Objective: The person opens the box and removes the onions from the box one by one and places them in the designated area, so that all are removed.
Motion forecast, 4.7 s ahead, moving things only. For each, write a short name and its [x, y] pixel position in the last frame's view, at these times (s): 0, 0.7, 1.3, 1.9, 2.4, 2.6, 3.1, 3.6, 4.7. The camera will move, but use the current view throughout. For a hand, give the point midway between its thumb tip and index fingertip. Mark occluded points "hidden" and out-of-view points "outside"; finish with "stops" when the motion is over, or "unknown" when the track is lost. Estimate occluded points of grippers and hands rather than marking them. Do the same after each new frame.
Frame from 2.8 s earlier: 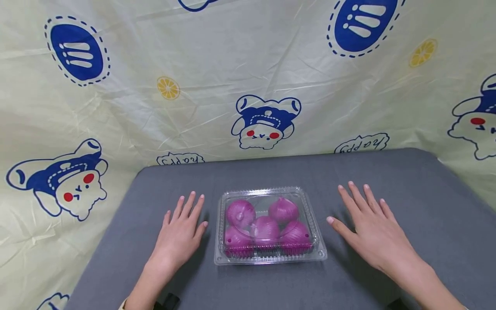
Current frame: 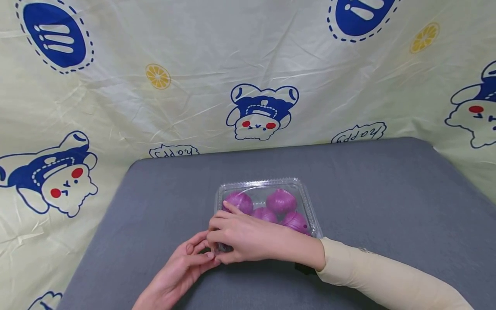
right hand: [226, 252] [222, 252] [224, 251] [219, 245] [239, 241] [250, 237] [276, 231] [292, 227] [304, 231]

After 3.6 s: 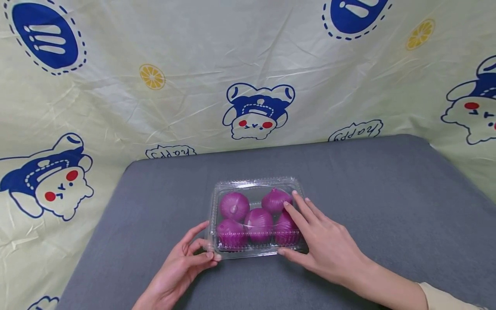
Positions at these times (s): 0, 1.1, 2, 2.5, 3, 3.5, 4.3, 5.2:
clear plastic clamshell box: [260, 216] [260, 218] [258, 215] [258, 214] [259, 213] [256, 212] [258, 213] [256, 206]
right hand: [289, 226] [302, 231] [301, 226] [301, 216] [304, 207] [303, 190] [302, 173] [296, 144]

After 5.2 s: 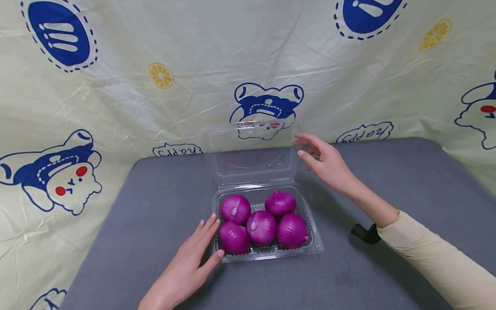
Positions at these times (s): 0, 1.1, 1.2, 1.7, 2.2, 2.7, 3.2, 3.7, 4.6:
right hand: [303, 145] [301, 163] [302, 164] [303, 165] [314, 170] [312, 199] [304, 221] [298, 234] [295, 235]

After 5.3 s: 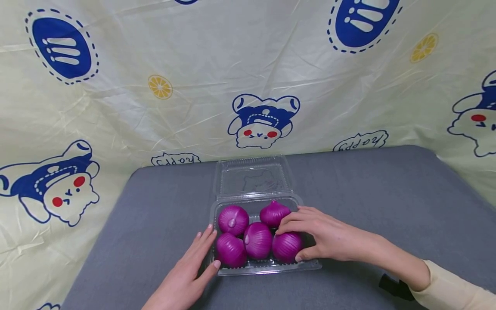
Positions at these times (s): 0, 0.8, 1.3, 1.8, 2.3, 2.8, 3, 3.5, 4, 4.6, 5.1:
purple onion: [288, 245] [293, 235] [294, 233] [306, 224] [320, 210] [327, 204] [329, 204] [333, 203] stops
right hand: [293, 246] [301, 236] [303, 234] [316, 225] [331, 208] [337, 200] [338, 199] [342, 192] [346, 186] [350, 186] [333, 201]

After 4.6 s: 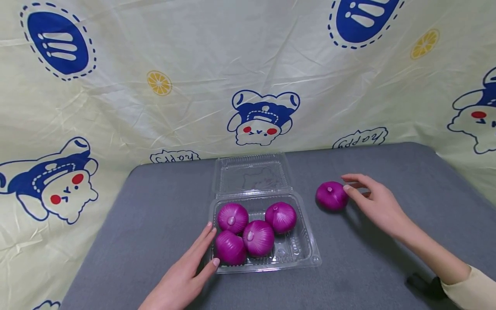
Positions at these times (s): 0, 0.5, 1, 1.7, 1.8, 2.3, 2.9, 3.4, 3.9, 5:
purple onion: [281, 218] [281, 218] [281, 218] [281, 218] [281, 218] [280, 218] [281, 219] [282, 214] [284, 209] [322, 213]
right hand: [349, 183] [333, 198] [310, 214] [293, 219] [292, 219] [287, 218] [285, 220] [287, 216] [291, 213] [328, 217]

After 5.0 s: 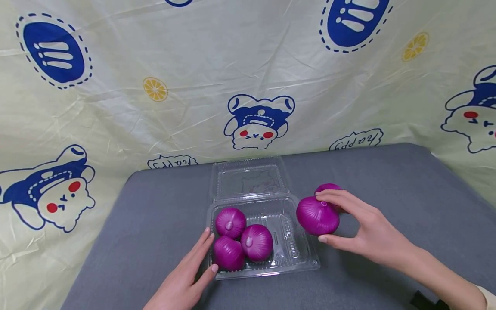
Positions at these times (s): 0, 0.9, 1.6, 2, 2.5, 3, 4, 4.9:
purple onion: [318, 215] [362, 200] [370, 197] [368, 195] [363, 198] [365, 200] [363, 205] [363, 205]
right hand: [325, 220] [368, 200] [375, 196] [373, 192] [369, 193] [370, 193] [345, 210] [287, 237]

